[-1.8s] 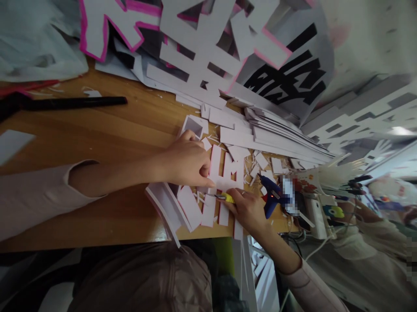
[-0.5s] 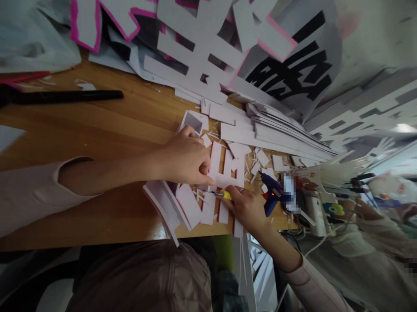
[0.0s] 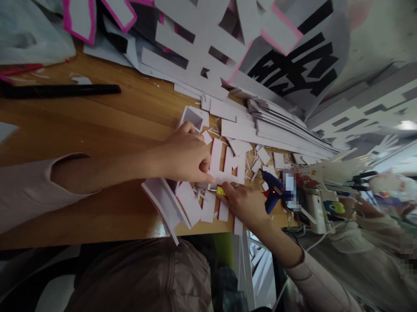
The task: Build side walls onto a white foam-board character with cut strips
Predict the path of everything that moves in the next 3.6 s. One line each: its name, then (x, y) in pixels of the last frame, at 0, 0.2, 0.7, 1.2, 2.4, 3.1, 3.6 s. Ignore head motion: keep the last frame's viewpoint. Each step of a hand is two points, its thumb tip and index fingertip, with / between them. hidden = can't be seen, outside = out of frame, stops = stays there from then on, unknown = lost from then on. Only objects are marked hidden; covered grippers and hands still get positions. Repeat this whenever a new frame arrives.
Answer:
yellow utility knife: (222, 191) (224, 191) (223, 190) (227, 193) (231, 197) (232, 196) (227, 197)
right hand: (216, 189)/(226, 191) (216, 191)/(226, 191) (215, 190)/(225, 191) (218, 192)/(227, 192) (221, 194)/(228, 195) (223, 195)/(228, 195) (216, 197)/(222, 193)

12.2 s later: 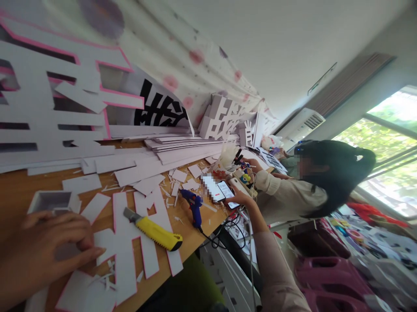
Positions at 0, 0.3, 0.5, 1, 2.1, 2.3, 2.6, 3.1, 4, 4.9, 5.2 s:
yellow utility knife: (155, 231) (155, 231) (155, 231) (155, 231) (155, 231) (155, 231) (155, 231) (148, 224) hidden (151, 236) (149, 238)
short white foam strip: hidden (105, 245) (104, 246) (103, 244) (99, 244) (102, 243) (99, 249) (96, 252) (99, 245) (102, 250) (104, 250)
right hand: (225, 195)/(226, 189) (230, 200)/(235, 189) (237, 196)/(241, 192) (125, 274)/(134, 271) (112, 257)/(113, 258) (113, 255)/(114, 258) (107, 255)/(111, 257) (145, 230)/(150, 246) unknown

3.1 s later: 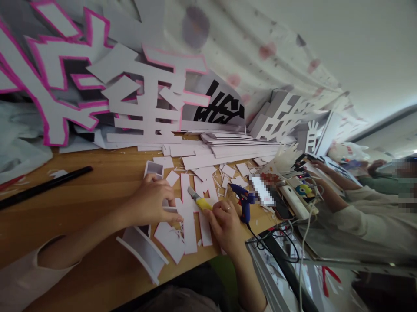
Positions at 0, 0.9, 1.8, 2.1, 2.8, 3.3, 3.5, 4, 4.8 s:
yellow utility knife: (205, 205) hidden (207, 216) (206, 217) (204, 213) (202, 214) (202, 215) (203, 217) (200, 216)
left hand: (181, 221)/(170, 212) (185, 210)/(171, 213) (186, 212)/(169, 212) stops

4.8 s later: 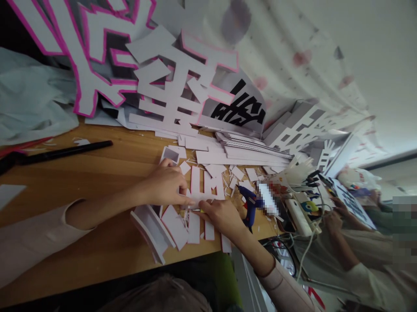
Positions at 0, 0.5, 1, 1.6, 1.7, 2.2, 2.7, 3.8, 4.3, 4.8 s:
yellow utility knife: (204, 211) (204, 210) (204, 212) (200, 211) (200, 211) (201, 215) (200, 210) (198, 212) (199, 212) (194, 210)

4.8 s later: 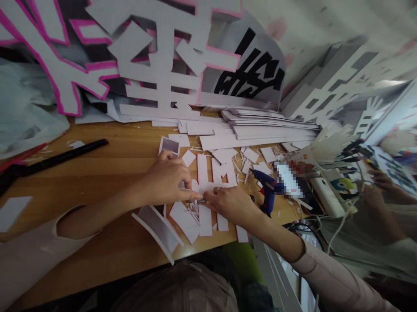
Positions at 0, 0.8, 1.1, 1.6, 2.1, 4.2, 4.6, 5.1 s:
yellow utility knife: (205, 201) (244, 180) (235, 181) (243, 192) stops
short white foam strip: (197, 195) (197, 192) (196, 192) (194, 191) (190, 195) (198, 195) (195, 192) (188, 192)
left hand: (202, 193)/(187, 196) (201, 198)/(186, 196) (201, 198)/(187, 196) (201, 192)/(186, 195) (197, 203)/(183, 194) (200, 200)/(189, 195) (202, 201)/(187, 193) (198, 207)/(185, 193)
right hand: (205, 203)/(210, 200) (241, 180)/(240, 175) (233, 181)/(238, 179) (190, 203)/(193, 201) (193, 197)/(197, 202) unknown

